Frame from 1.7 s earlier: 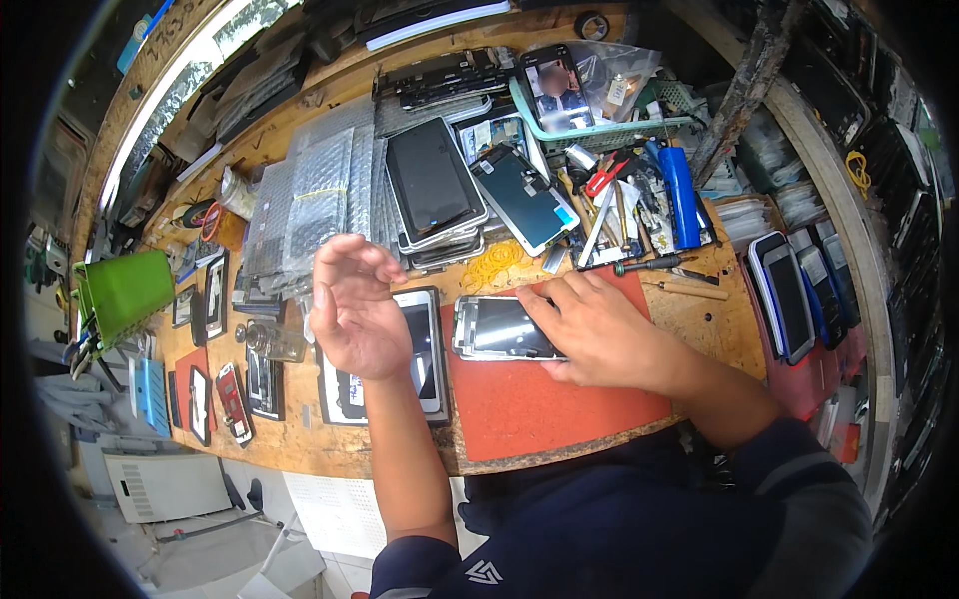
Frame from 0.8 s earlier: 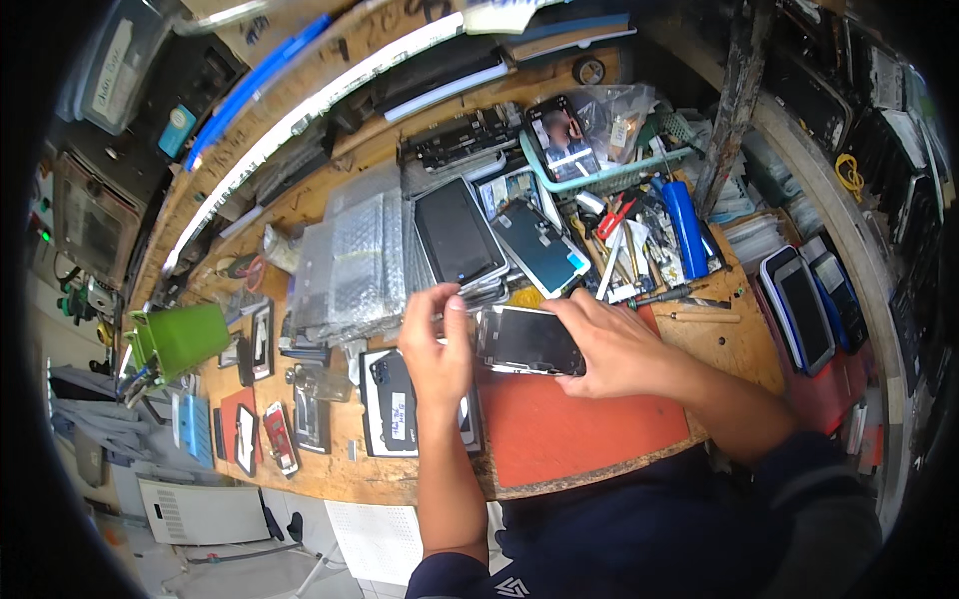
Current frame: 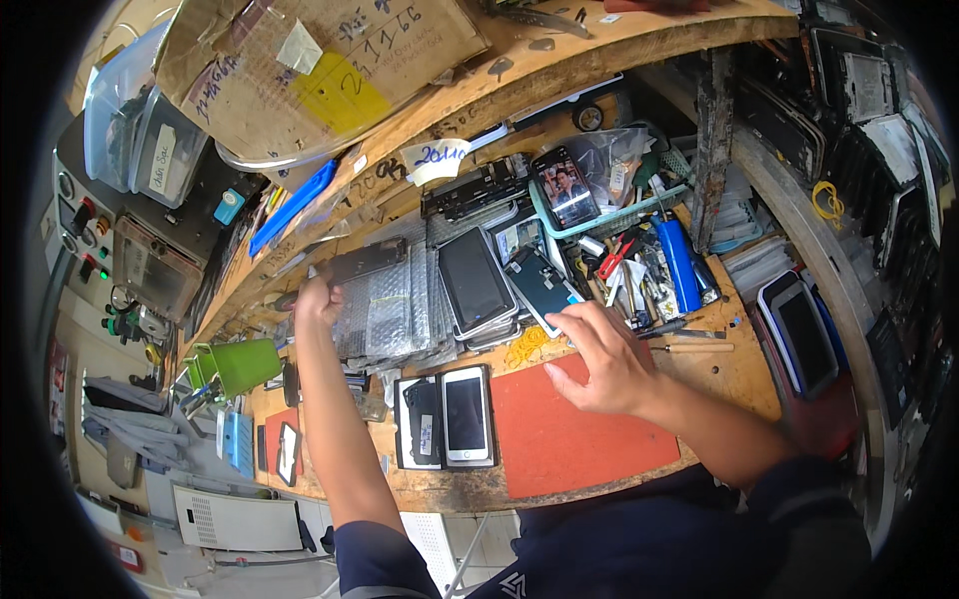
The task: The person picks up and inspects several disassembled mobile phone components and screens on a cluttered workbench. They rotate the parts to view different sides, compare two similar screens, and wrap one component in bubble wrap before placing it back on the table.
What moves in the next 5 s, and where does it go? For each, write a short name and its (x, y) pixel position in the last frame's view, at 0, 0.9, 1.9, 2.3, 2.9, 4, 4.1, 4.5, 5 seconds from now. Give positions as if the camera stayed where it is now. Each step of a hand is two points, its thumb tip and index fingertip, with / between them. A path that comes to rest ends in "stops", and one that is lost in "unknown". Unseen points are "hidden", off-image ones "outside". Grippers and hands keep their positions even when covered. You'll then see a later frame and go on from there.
black phone screen assembly: (364, 261) (352, 228) (385, 235) stops
stack of phone screens and frames: (477, 187) (477, 187) (477, 187) (477, 187) (494, 186) (494, 204) (510, 208) (563, 344) (561, 411)
left hand: (326, 270)/(330, 269) (380, 226)/(366, 235) (489, 202)/(471, 172) (485, 213)/(470, 173) (478, 212)/(494, 165) (493, 229)/(494, 191) (507, 229)/(508, 202) (559, 363)/(571, 353) (552, 422)/(557, 395)
right hand: (554, 366)/(554, 320) (555, 361)/(556, 343) (551, 365)/(559, 357) (552, 370)/(559, 362) (553, 368)/(560, 362) (563, 334)/(575, 328) (607, 273)/(615, 255) (591, 353)/(554, 327) (573, 416)/(544, 398)

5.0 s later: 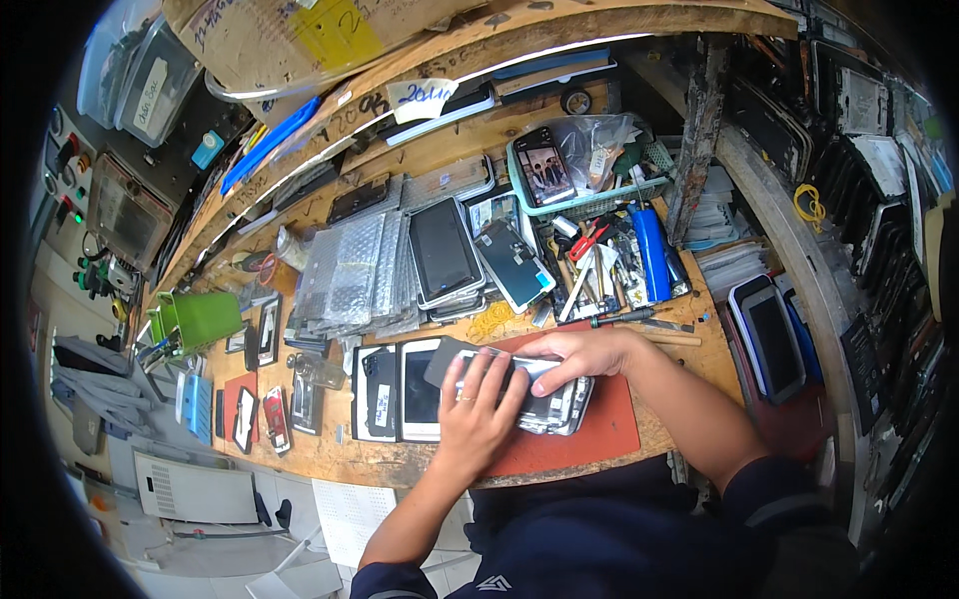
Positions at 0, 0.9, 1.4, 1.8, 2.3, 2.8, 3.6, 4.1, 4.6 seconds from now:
bubble-wrapped screen with blue sticker: (447, 181) (447, 181) (447, 181) (447, 181) (435, 166) (416, 276) (455, 280) (462, 269) (441, 262)
left hand: (511, 400)/(518, 372) (523, 405)/(534, 349) (491, 325)/(462, 286) (431, 304)/(427, 311) (426, 301)/(423, 310) (433, 298)/(431, 272) (459, 311)/(485, 285) (438, 298)/(463, 276) (392, 294)/(408, 265)
right hand: (533, 396)/(505, 376) (551, 381)/(536, 340) (548, 263)/(543, 259) (494, 186)/(491, 171) (478, 139)/(480, 132) (485, 340)/(480, 329) (524, 305)/(532, 310) (546, 275)/(544, 279) (553, 266)/(555, 270)

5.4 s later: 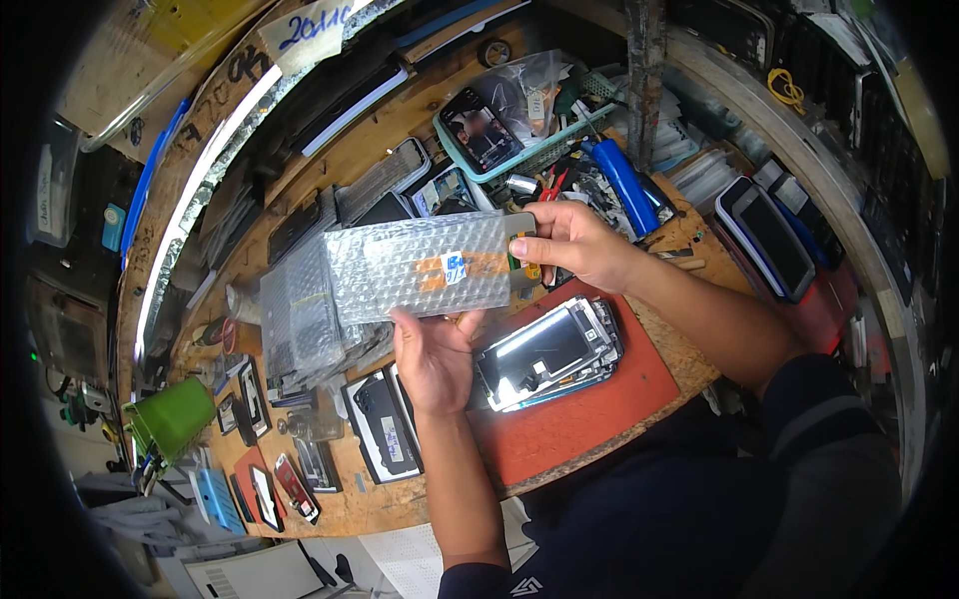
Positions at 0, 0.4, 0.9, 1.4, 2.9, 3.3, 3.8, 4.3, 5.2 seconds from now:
bubble-wrapped screen with blue sticker: (424, 267) (430, 269) (415, 279) (428, 336) (257, 327) (288, 307) (279, 309) stops
left hand: (388, 312)/(417, 267) (408, 307)/(441, 268) (370, 317)/(404, 263) (351, 345)/(395, 265) (244, 370)/(235, 352) (303, 329)/(268, 328) (366, 195)/(360, 182) (380, 200)/(388, 163) (371, 178)/(373, 145)
right hand: (514, 246)/(504, 245) (512, 257)/(505, 256) (511, 275)/(513, 263) (511, 334)/(535, 312) (524, 290)/(523, 273) (526, 278)/(528, 269) (523, 278)/(533, 274) stops

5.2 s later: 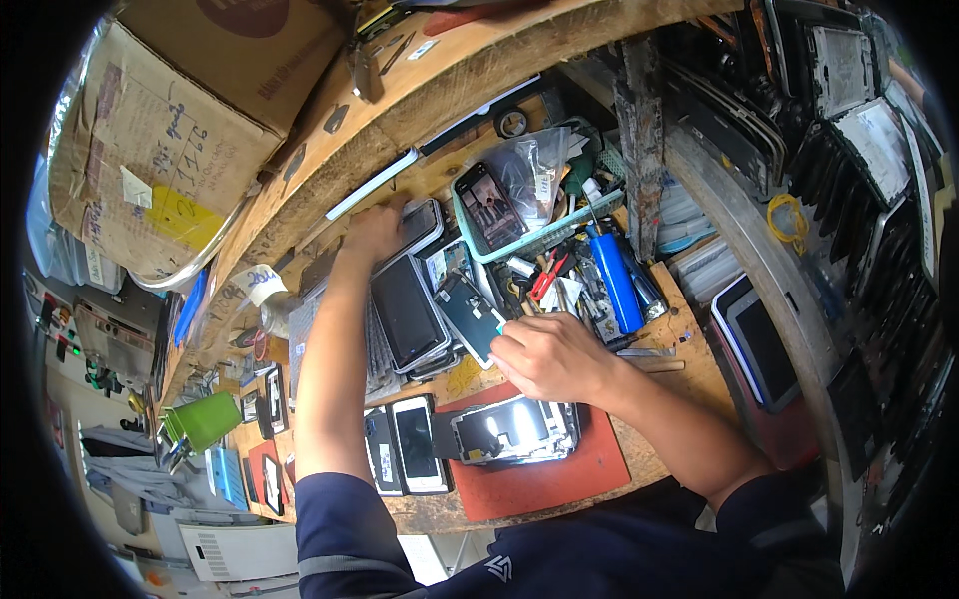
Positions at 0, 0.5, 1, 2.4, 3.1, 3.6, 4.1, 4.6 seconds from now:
bubble wrap sleeve: (414, 225) (407, 221) (470, 269) (544, 238) (520, 278) stops
silver-backed screen with orange flex cable: hidden hidden hidden hidden (446, 340) (450, 315) (449, 320) (400, 340)
grey-backed screen with brown flex cable: hidden hidden hidden hidden (420, 289) (476, 354) (506, 365) (521, 359)
left hand: (396, 230)/(400, 197) (386, 228)/(391, 211) (469, 292)/(478, 273) (385, 238)/(379, 230) (407, 337)/(403, 315) (406, 380)/(364, 336) (437, 365)/(444, 348) (372, 362)/(379, 345)
right hand: (505, 358)/(516, 358) (500, 359)/(514, 359) (532, 278)/(509, 292) (561, 258)/(559, 251) (530, 274)/(535, 275) (511, 330)/(496, 302) (513, 321)/(501, 307) (534, 298)/(522, 293)

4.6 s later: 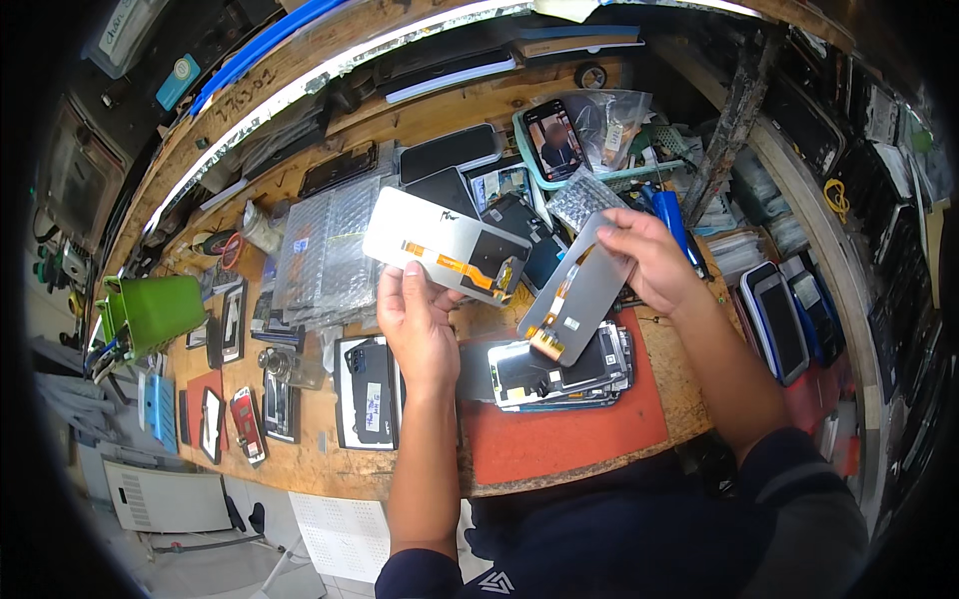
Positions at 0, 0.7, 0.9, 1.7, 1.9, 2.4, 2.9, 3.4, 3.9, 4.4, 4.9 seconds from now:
silver-backed screen with orange flex cable: (447, 247) (461, 264) (465, 268) (480, 272) (482, 271) (490, 270) (497, 270) (423, 313) (431, 326) (485, 284) (508, 259)
grey-backed screen with brown flex cable: (578, 292) (572, 214) (567, 215) (562, 225) (561, 226) (561, 230) (555, 233) (543, 230) (543, 312) stops
left hand: (407, 267)/(416, 250) (418, 265)/(433, 253) (422, 263)/(442, 250) (433, 266)/(450, 256) (438, 268)/(453, 258) (441, 271)/(460, 259) (444, 272)/(464, 260) (412, 284)/(436, 278) (438, 290)/(450, 295) (448, 280)/(465, 278) (474, 283)/(480, 266)
right hand: (604, 231)/(587, 226) (630, 223)/(610, 197) (619, 237)/(598, 203) (612, 242)/(589, 211) (610, 243)/(588, 211) (607, 244)/(587, 213) (594, 239)/(583, 215) (586, 244)/(598, 229) (547, 328)/(543, 333) (530, 367)/(538, 333) (576, 259)/(572, 255)

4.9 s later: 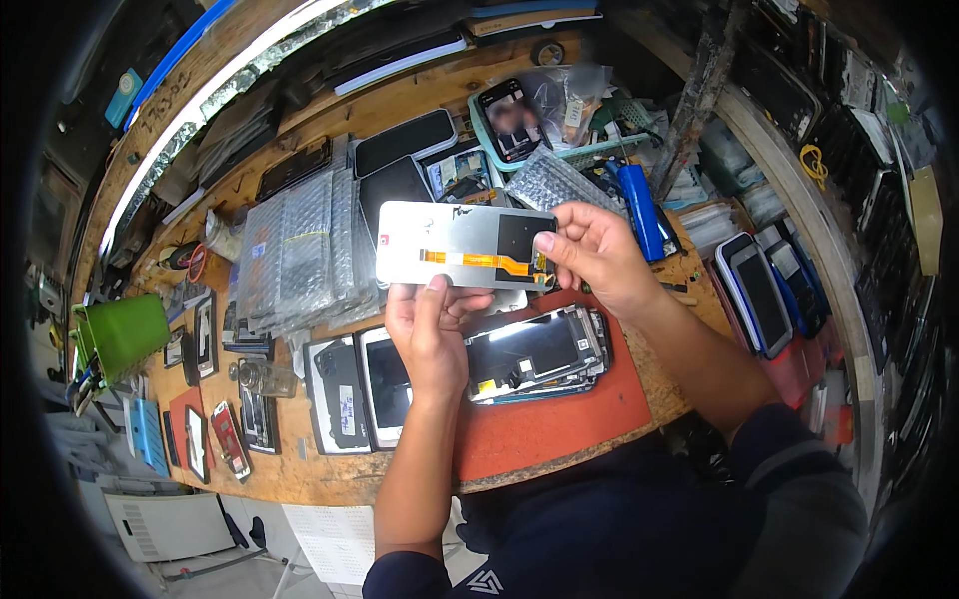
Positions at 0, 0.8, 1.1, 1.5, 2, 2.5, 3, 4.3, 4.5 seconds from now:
right hand: (539, 241)/(535, 238) (552, 230)/(547, 230) (554, 223)/(547, 226) (564, 219)/(556, 226) (563, 221)/(556, 229) (560, 221)/(552, 233) (544, 243)/(544, 249) (548, 229)/(539, 255) (548, 227)/(538, 261)

